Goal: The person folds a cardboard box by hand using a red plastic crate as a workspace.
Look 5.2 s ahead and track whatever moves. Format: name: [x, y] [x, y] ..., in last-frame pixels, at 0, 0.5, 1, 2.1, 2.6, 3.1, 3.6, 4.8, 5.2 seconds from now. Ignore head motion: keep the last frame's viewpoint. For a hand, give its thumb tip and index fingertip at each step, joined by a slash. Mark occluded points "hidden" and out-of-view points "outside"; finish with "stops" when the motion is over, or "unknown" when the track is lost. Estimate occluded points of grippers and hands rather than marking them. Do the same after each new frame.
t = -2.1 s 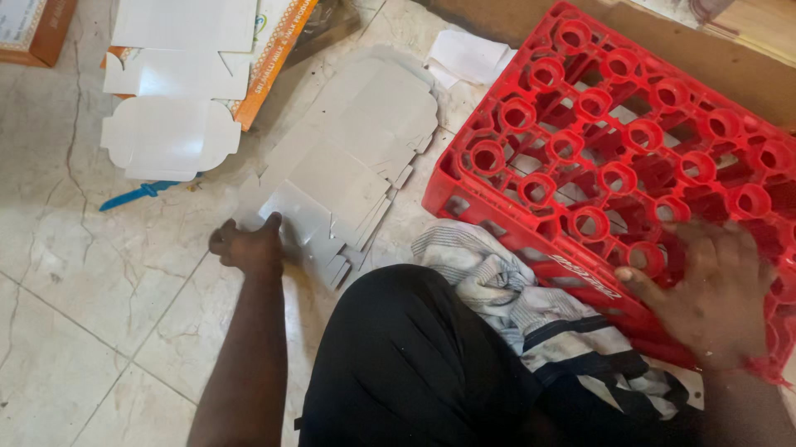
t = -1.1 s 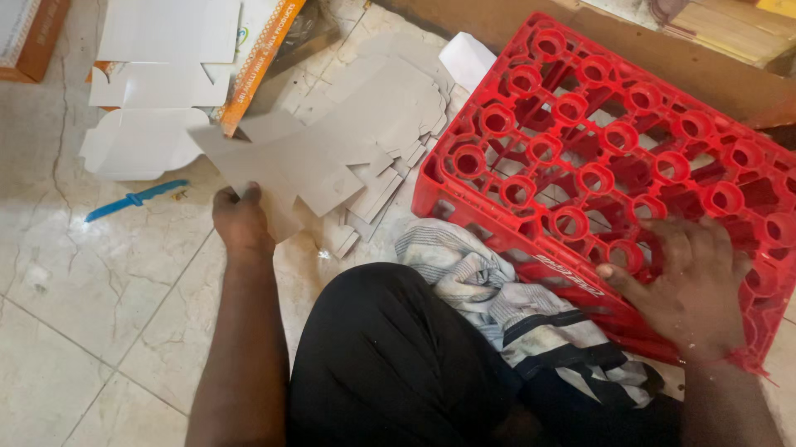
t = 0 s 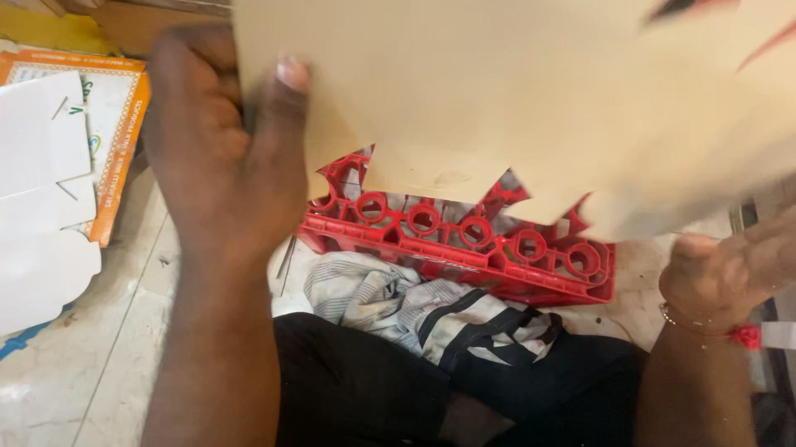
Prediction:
red printed cardboard box blank: [498, 99] [464, 148] [468, 139] [444, 156] [444, 156] [435, 179] [462, 174] [506, 131] [507, 131]
striped grey and black cloth: [423, 310] [423, 310] [423, 310] [459, 368] [442, 304] [462, 348] stops
left hand: [294, 86]/[263, 69] [401, 143]/[372, 88] [487, 183]/[467, 130] [450, 205]/[435, 186] [423, 387]/[430, 362] [484, 250]/[481, 215] [436, 214]/[430, 181] [475, 276]/[470, 242] [479, 244]/[464, 237]
right hand: [659, 213]/[740, 147] [537, 232]/[561, 178] [555, 211]/[529, 150] outside [465, 423]/[460, 420] [498, 323]/[483, 298] [513, 239]/[538, 180] [517, 274]/[518, 227] [514, 252]/[517, 236]

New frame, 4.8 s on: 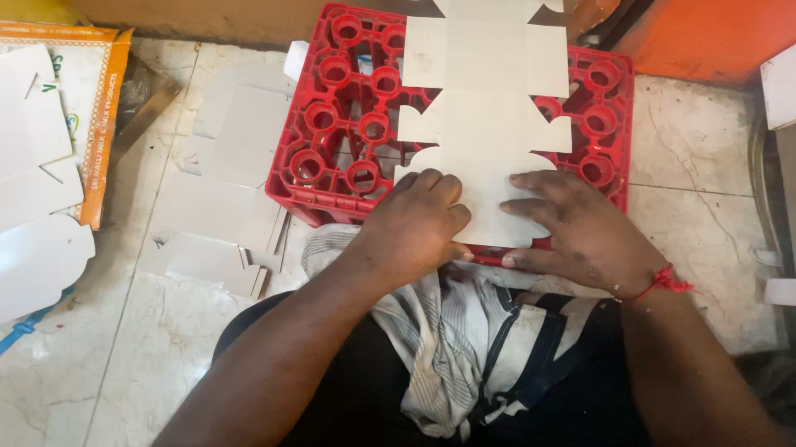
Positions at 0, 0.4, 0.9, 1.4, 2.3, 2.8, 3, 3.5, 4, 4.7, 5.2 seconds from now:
red printed cardboard box blank: [485, 106] [487, 105] [487, 93] [482, 96] [478, 91] [472, 95] [469, 100] [465, 91] stops
left hand: [464, 262]/[457, 227] [467, 228]/[452, 222] [461, 218]/[458, 210] [458, 261]/[455, 213] [463, 278]/[467, 201] [446, 225]/[433, 193] [445, 211]/[440, 185] [441, 197]/[432, 164] [414, 188]/[410, 139] [413, 191]/[427, 153] [430, 195]/[440, 143]
right hand: [507, 258]/[507, 209] [505, 235]/[508, 218] [484, 235]/[486, 214] [454, 280]/[470, 202] [469, 278]/[480, 196] [571, 181]/[594, 178] [582, 193]/[596, 193] [453, 256]/[471, 197] [474, 262]/[486, 195] [475, 246]/[479, 193] [441, 253]/[447, 190]

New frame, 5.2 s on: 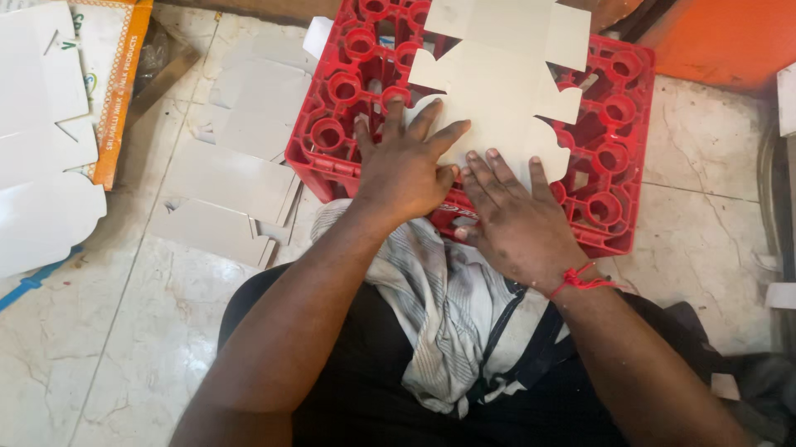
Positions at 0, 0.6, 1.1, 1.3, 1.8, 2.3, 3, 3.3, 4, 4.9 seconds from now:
red printed cardboard box blank: [500, 62] [509, 71] [556, 84] [557, 83] [559, 88] [595, 113] [599, 148] [601, 152] [595, 151] [591, 142]
left hand: [450, 174]/[465, 122] [467, 187]/[463, 147] [480, 194]/[476, 161] [498, 250]/[513, 192] [481, 224]/[478, 185] [461, 171]/[457, 164] [479, 210]/[466, 195] [486, 164]/[485, 139] [459, 159]/[437, 102] [436, 145]/[432, 114]
right hand: [458, 232]/[468, 171] [507, 231]/[501, 194] [533, 198]/[534, 161] [521, 189]/[527, 155] [569, 172]/[574, 132] [570, 173]/[583, 157] [528, 211]/[520, 190] [516, 166]/[532, 145] [485, 228]/[502, 171] [448, 231]/[456, 167]

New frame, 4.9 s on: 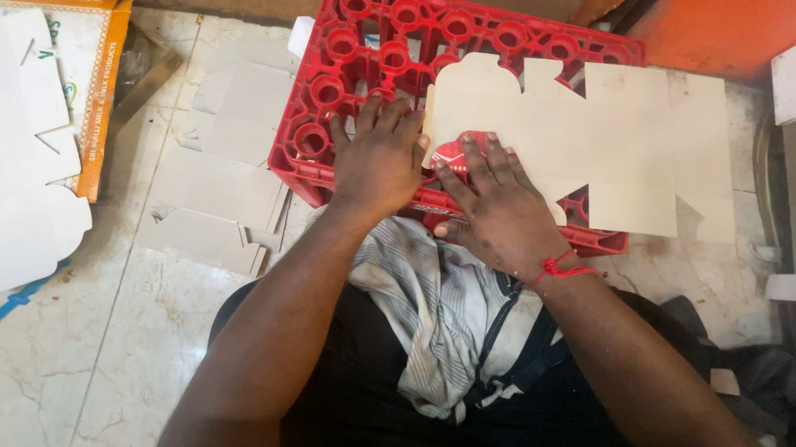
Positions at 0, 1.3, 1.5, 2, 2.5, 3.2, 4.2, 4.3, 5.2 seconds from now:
red printed cardboard box blank: [578, 137] [587, 140] [589, 140] [582, 129] [555, 124] [553, 119] [551, 118] [552, 127] [518, 131]
left hand: [423, 144]/[419, 112] [433, 143]/[421, 137] [450, 154]/[428, 153] [437, 145]/[428, 143] [455, 162]/[460, 145] [470, 190]/[462, 179] [480, 214]/[460, 147] [482, 205]/[458, 152] [478, 190]/[472, 186]
right hand: [438, 231]/[444, 166] [452, 231]/[462, 162] [457, 231]/[467, 161] [472, 225]/[482, 157] [489, 229]/[512, 147] [523, 169]/[540, 142] [517, 196]/[533, 145] [522, 189]/[531, 153] [511, 184]/[516, 184]

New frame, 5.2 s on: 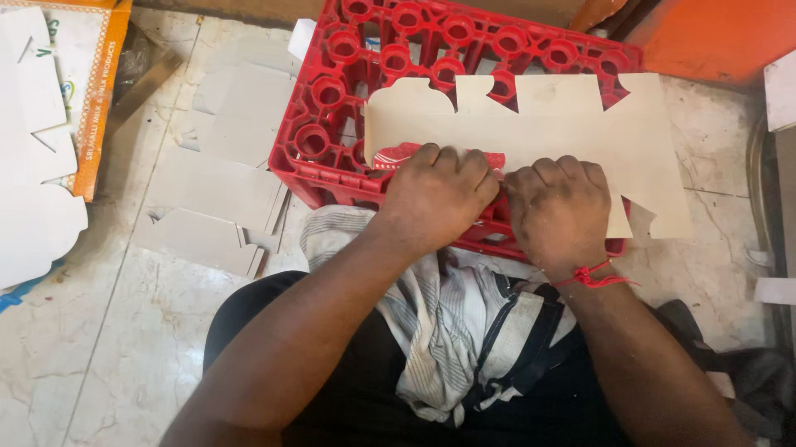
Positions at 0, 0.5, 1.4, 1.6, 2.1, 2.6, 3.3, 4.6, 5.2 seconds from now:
red printed cardboard box blank: [520, 134] [497, 134] [490, 129] [492, 126] [491, 125] [488, 124] [486, 116] [486, 111] [410, 126]
left hand: [479, 192]/[474, 188] [456, 174]/[447, 168] [475, 215]/[449, 168] [473, 214]/[457, 153] [484, 233]/[481, 158] [458, 215]/[443, 162] [451, 233]/[466, 167] [466, 225]/[463, 162] [475, 227]/[470, 156]
right hand: [512, 186]/[517, 187] [522, 253]/[530, 177] [528, 234]/[520, 183] [537, 225]/[524, 188] [536, 212]/[523, 190] [534, 213]/[524, 195] [540, 161]/[564, 132] [539, 197]/[545, 153] [472, 242]/[488, 166]

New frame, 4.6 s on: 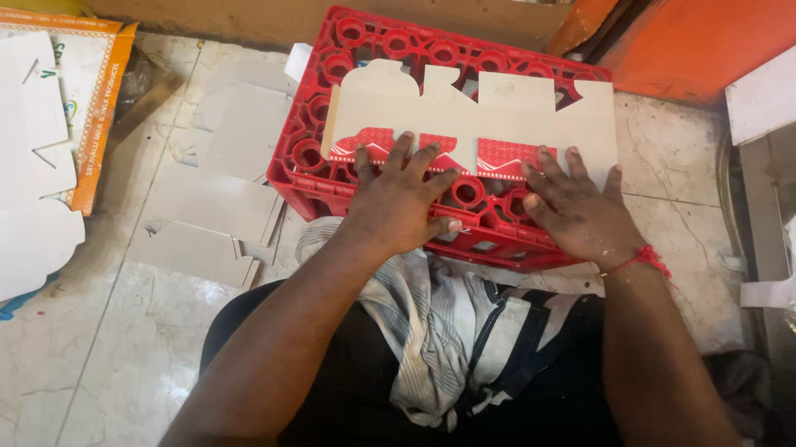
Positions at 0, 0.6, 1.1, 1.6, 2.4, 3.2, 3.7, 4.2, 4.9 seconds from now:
red printed cardboard box blank: [473, 127] [402, 140] [406, 142] [416, 140] [411, 145] [377, 160] [382, 116] [380, 125] [473, 150]
left hand: [457, 233]/[453, 174] [466, 234]/[459, 167] [461, 233]/[459, 175] [481, 248]/[473, 176] [469, 240]/[471, 197] [490, 221]/[479, 205] [487, 210]/[490, 187] [474, 210]/[470, 190] [385, 154]/[379, 128]
right hand: [525, 206]/[529, 165] [463, 249]/[476, 177] [531, 251]/[528, 192] [544, 185]/[551, 165] [545, 222]/[526, 197] [503, 215]/[537, 208] [517, 219]/[545, 222] [476, 295]/[504, 273] [635, 174]/[657, 152]

